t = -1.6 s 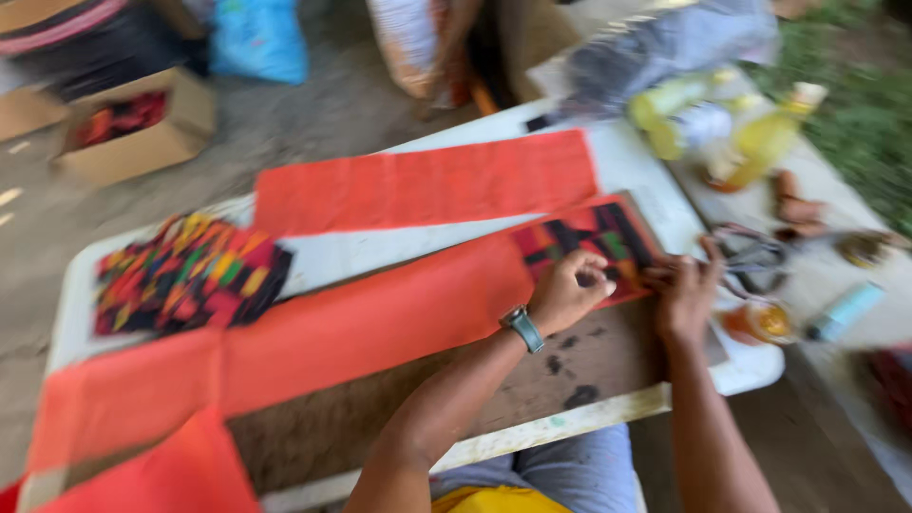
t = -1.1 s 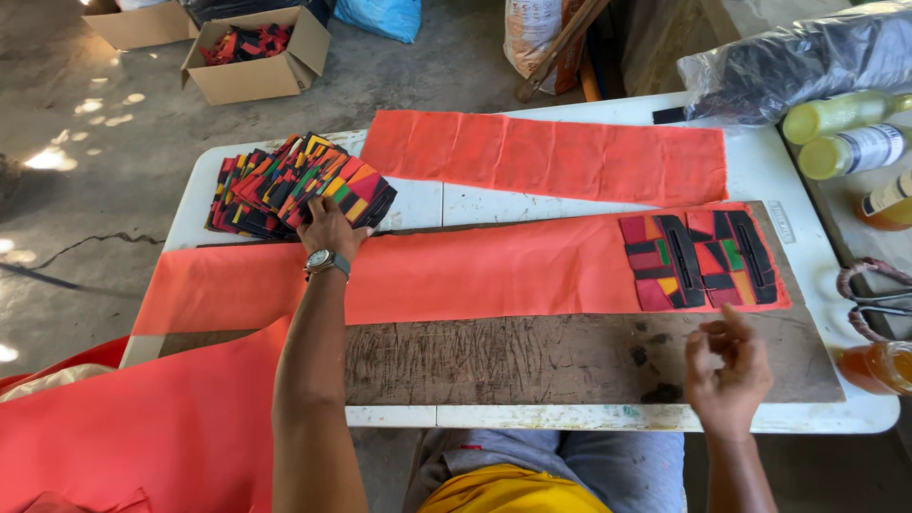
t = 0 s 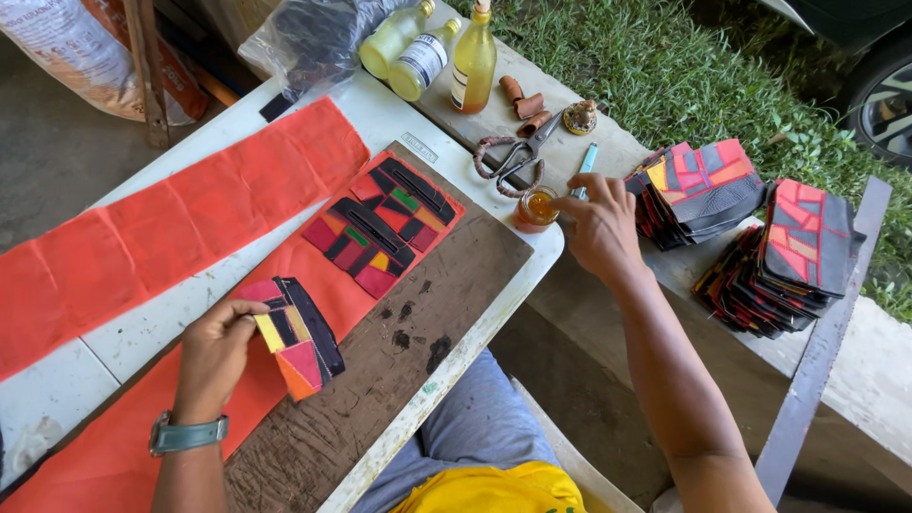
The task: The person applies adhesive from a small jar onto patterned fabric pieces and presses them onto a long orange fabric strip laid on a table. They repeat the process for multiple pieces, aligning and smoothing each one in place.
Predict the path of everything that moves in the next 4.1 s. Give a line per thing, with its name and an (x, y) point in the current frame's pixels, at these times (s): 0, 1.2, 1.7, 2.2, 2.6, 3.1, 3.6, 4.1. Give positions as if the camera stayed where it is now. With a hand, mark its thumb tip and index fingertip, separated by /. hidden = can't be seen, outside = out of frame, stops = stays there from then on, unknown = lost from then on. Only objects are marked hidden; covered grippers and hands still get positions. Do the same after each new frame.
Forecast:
patchwork fabric piece with black zipper edge: (292, 336) (477, 265) (486, 279) (478, 272) (478, 271) (484, 268) (488, 265) (487, 257)
left hand: (253, 319)/(266, 308) (472, 272)/(485, 233) (481, 286)/(492, 248) (470, 272)/(481, 236) (473, 274)/(482, 237) (477, 281)/(495, 271) (490, 287)/(495, 248) (486, 275)/(487, 251)
right hand: (574, 228)/(550, 206) (586, 269)/(576, 242) (534, 263)/(565, 231) (533, 280)/(535, 250) (537, 278)/(522, 262) (534, 275)/(540, 239) (541, 289)/(516, 267) (540, 288)/(518, 245)

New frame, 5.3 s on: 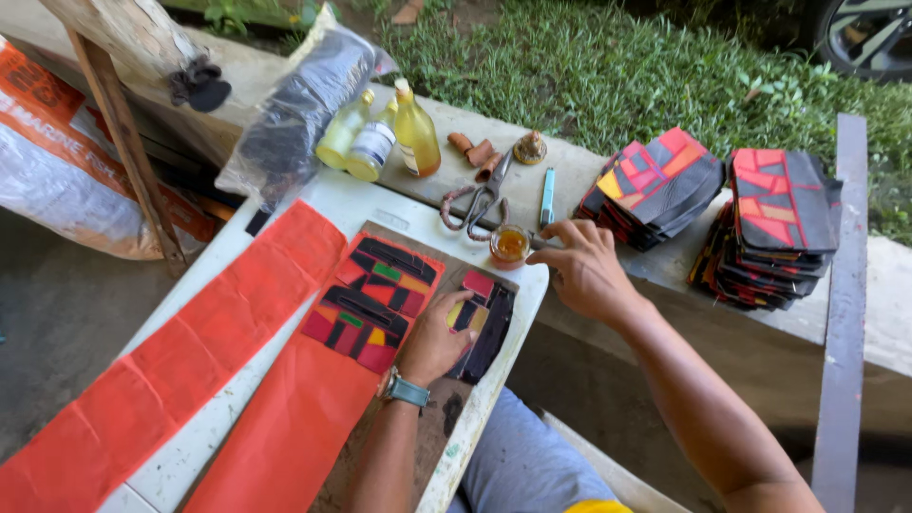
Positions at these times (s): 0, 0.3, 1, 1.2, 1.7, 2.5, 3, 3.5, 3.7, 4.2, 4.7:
patchwork fabric piece with black zipper edge: (476, 326) (472, 326) (471, 323) (473, 321) (480, 316) (480, 324) (473, 319) (473, 320) (476, 320) (475, 317) (440, 313)
left hand: (474, 334)/(470, 292) (469, 341)/(469, 297) (470, 334)/(468, 291) (471, 333)/(468, 290) (475, 329)/(471, 288) (477, 340)/(471, 293) (472, 339)/(468, 291) (472, 339)/(468, 292) (472, 336)/(469, 290) (473, 336)/(469, 289) (448, 330)/(431, 306)
right hand: (561, 275)/(528, 256) (563, 357)/(523, 291) (538, 371)/(507, 325) (539, 362)/(508, 322) (528, 378)/(508, 351) (550, 265)/(517, 247) (571, 287)/(544, 267) (529, 423)/(490, 353) (525, 421)/(486, 363) (535, 360)/(501, 319) (540, 263)/(514, 243)

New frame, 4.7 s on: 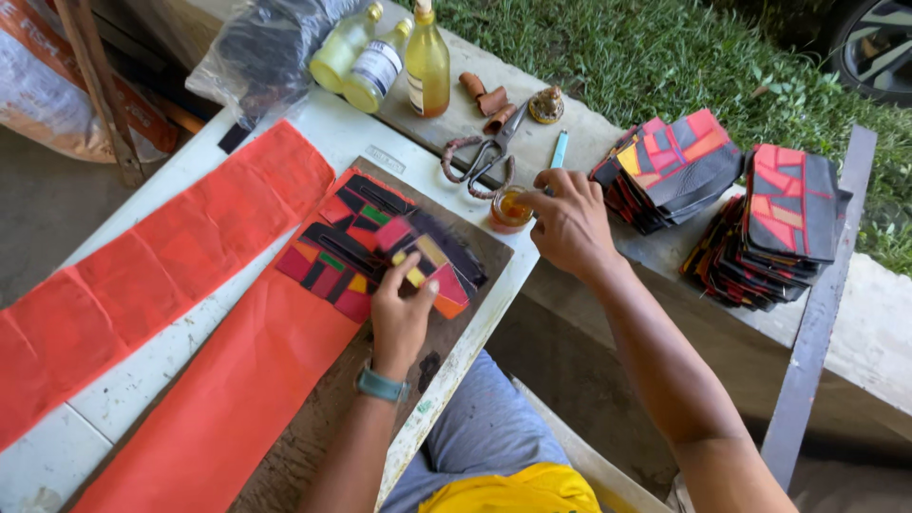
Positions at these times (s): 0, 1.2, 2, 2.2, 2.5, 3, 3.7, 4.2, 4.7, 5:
patchwork fabric piece with black zipper edge: (432, 262) (445, 267) (447, 268) (448, 265) (459, 272) (463, 285) stops
left hand: (438, 282)/(423, 255) (444, 295)/(452, 283) (449, 296)/(455, 275) (453, 297)/(456, 280) (483, 298)/(466, 292) (463, 291)/(466, 269) (457, 290)/(464, 265) (457, 293)/(465, 273) (449, 293)/(461, 282) (449, 285)/(459, 285)
right hand: (543, 227)/(521, 202) (518, 332)/(492, 265) (511, 338)/(484, 311) (538, 258)/(523, 236) (546, 229)/(518, 209) (561, 292)/(541, 245) (515, 332)/(491, 290) (547, 230)/(519, 207) (557, 303)/(539, 239) (526, 339)/(495, 269)

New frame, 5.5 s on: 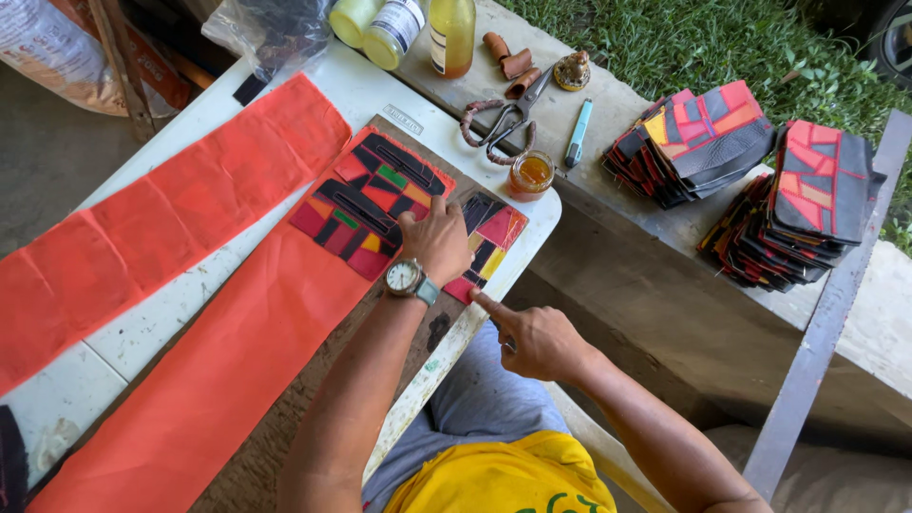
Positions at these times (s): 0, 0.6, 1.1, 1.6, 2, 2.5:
patchwork fabric piece with black zipper edge: (477, 247) (460, 230) stops
left hand: (467, 251)/(454, 208) (451, 237)/(446, 217) (447, 233)/(433, 210) (452, 232)/(436, 214) (446, 230)/(429, 219) (449, 232)/(429, 220)
right hand: (513, 342)/(479, 281) (567, 208)/(546, 178) (571, 208)/(544, 169) (573, 227)/(548, 195) (526, 313)/(506, 238) (519, 323)/(496, 259)

